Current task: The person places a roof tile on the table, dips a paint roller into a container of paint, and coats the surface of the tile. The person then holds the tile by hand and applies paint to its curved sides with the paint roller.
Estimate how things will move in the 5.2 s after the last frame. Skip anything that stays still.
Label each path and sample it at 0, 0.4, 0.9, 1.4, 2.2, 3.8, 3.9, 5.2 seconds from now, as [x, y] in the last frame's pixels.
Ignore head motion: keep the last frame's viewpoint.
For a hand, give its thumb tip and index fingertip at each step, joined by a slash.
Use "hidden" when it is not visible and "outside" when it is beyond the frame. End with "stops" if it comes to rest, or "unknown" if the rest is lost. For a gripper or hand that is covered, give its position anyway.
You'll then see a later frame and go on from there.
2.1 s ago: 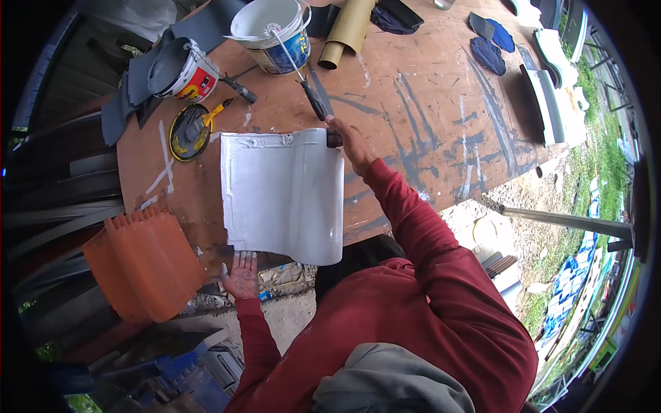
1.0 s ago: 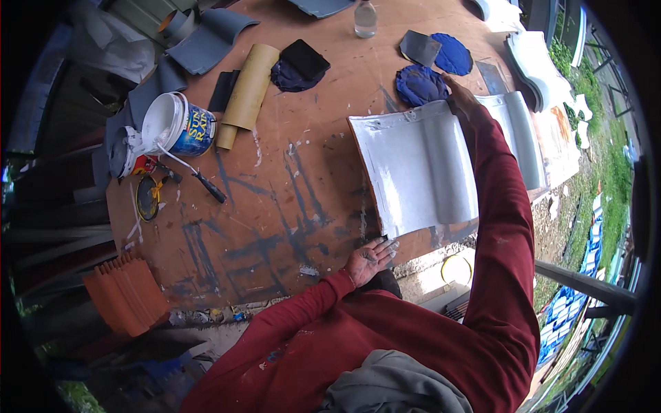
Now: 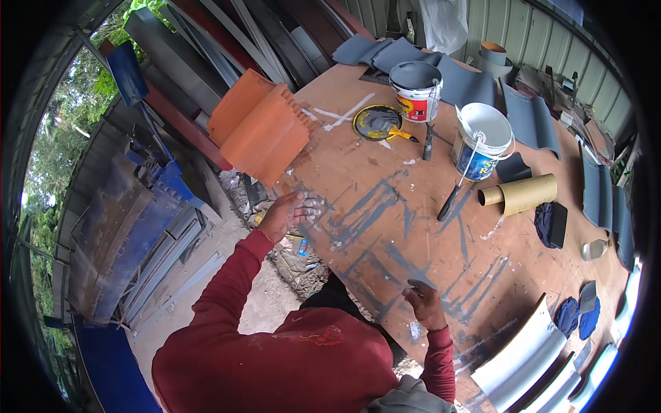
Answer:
terracotta roof tile: [256, 129] [264, 125] [259, 123] [256, 120] [381, 214] [373, 199] stops
small paint roller with black handle: [463, 176] [463, 176] [463, 176] [463, 176] [463, 176] [488, 105] [485, 106] [455, 176]
left hand: [300, 194]/[314, 194] [229, 100]/[222, 93] [232, 100]/[229, 101] [219, 89]/[212, 93] [344, 184]/[338, 187] [324, 181]/[324, 179] [324, 181]/[324, 179] [330, 177]/[330, 173]
right hand: [405, 291]/[408, 282] [281, 180]/[291, 173] [248, 141]/[274, 144] [260, 153]/[276, 154] [398, 243]/[415, 255] [502, 97]/[505, 99] [501, 98]/[504, 100] [445, 229]/[454, 222]

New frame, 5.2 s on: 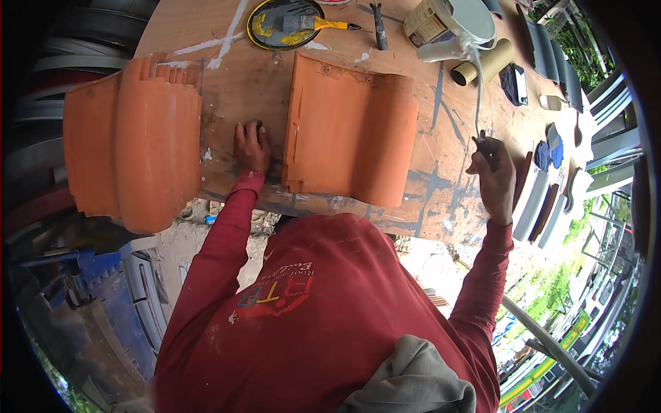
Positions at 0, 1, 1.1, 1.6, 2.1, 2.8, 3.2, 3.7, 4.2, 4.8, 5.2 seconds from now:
small paint roller with black handle: [478, 95] [389, 121] [385, 98] [416, 134] [379, 142] [344, 85] [408, 97] [370, 89] [392, 116] [383, 111] [369, 107]
left hand: [262, 128]/[257, 123] [252, 124]/[247, 118] stops
right hand: [477, 153]/[479, 141] [428, 145]/[423, 143] [408, 141]/[402, 142] [422, 176]/[416, 181] [395, 181]/[395, 181] [360, 126]/[360, 130] [415, 137]/[415, 140] [390, 125]/[390, 126] [440, 130]/[441, 125] [432, 105]/[430, 101] [418, 102]/[415, 97]

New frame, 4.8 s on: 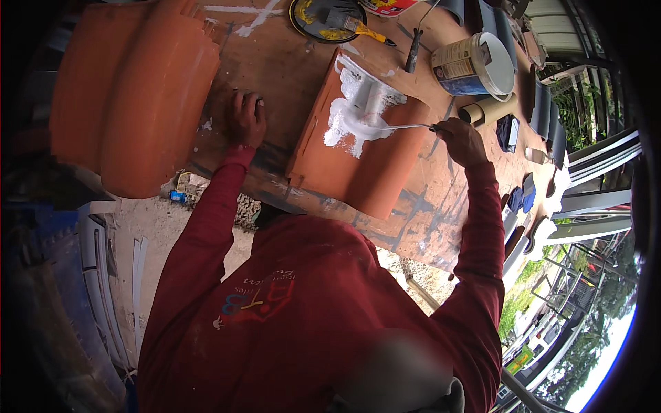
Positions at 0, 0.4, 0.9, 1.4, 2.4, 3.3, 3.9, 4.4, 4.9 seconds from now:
small paint roller with black handle: [395, 127] [382, 119] [408, 125] [403, 129] [425, 122] [358, 153] [368, 168] [365, 179] [366, 172]
right hand: [440, 133]/[439, 129] [428, 127]/[426, 122] [451, 130]/[448, 127] [449, 141]/[447, 139] [444, 157]/[439, 162] [361, 191]/[364, 189] [376, 212]/[385, 212] [365, 230]/[371, 226] [373, 206]/[377, 202]

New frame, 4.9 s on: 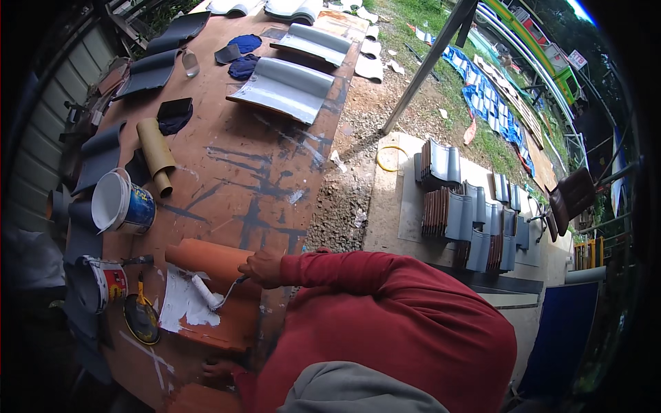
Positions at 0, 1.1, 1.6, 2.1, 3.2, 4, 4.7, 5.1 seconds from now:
small paint roller with black handle: [227, 293] [223, 303] [244, 290] [237, 300] [236, 311] [230, 282] [200, 256] [197, 264]
left hand: [204, 359]/[201, 364] [208, 356]/[204, 360] [204, 360]/[202, 363] [199, 352]/[197, 356] [205, 356]/[202, 361] [216, 355]/[208, 358] stops
right hand: [257, 276]/[254, 271] [245, 274]/[245, 272] [262, 265]/[261, 262] [261, 275]/[261, 269] [261, 282]/[256, 280] [244, 249]/[239, 247] [186, 221]/[187, 222] [188, 232]/[190, 232]

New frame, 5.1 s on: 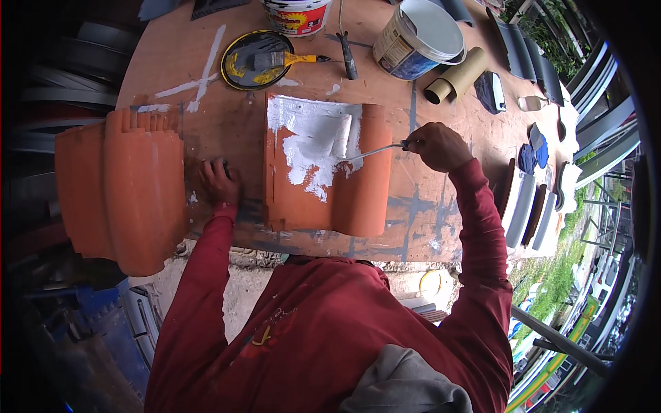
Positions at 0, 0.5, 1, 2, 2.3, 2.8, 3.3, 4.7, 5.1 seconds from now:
small paint roller with black handle: [369, 153] [339, 143] [309, 131] [344, 141] [379, 155] [355, 158] [317, 155] [373, 176] [355, 174]
right hand: [412, 146]/[409, 145] [386, 134]/[382, 130] [363, 112]/[356, 106] [388, 136]/[383, 133] [418, 155]/[416, 153] [394, 151]/[392, 148] [359, 146]/[354, 141] [414, 172]/[413, 169] [401, 188]/[395, 184]

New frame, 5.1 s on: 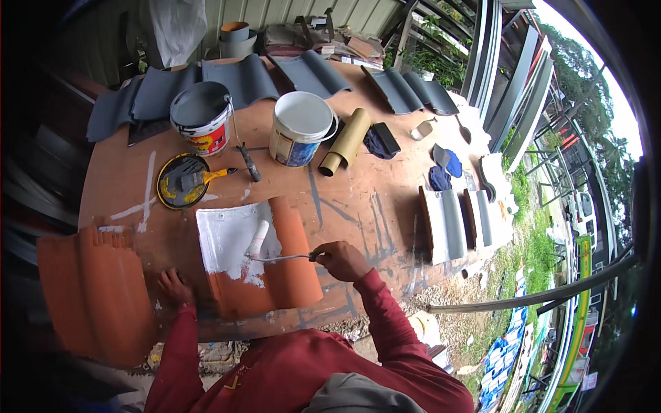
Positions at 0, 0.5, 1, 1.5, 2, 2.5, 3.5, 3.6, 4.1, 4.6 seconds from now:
small paint roller with black handle: [279, 258] [287, 245] [298, 274] [257, 281] [257, 290] [261, 290] [249, 301] [263, 295] [249, 282] [250, 282]
right hand: [319, 256]/[315, 255] [300, 278]/[303, 283] [332, 301]/[326, 289] [294, 286]/[293, 285] [292, 296]/[291, 295] [296, 298]/[296, 297] [285, 306]/[286, 305] [297, 301]/[297, 301] [286, 283]/[287, 282] [283, 279]/[287, 278]

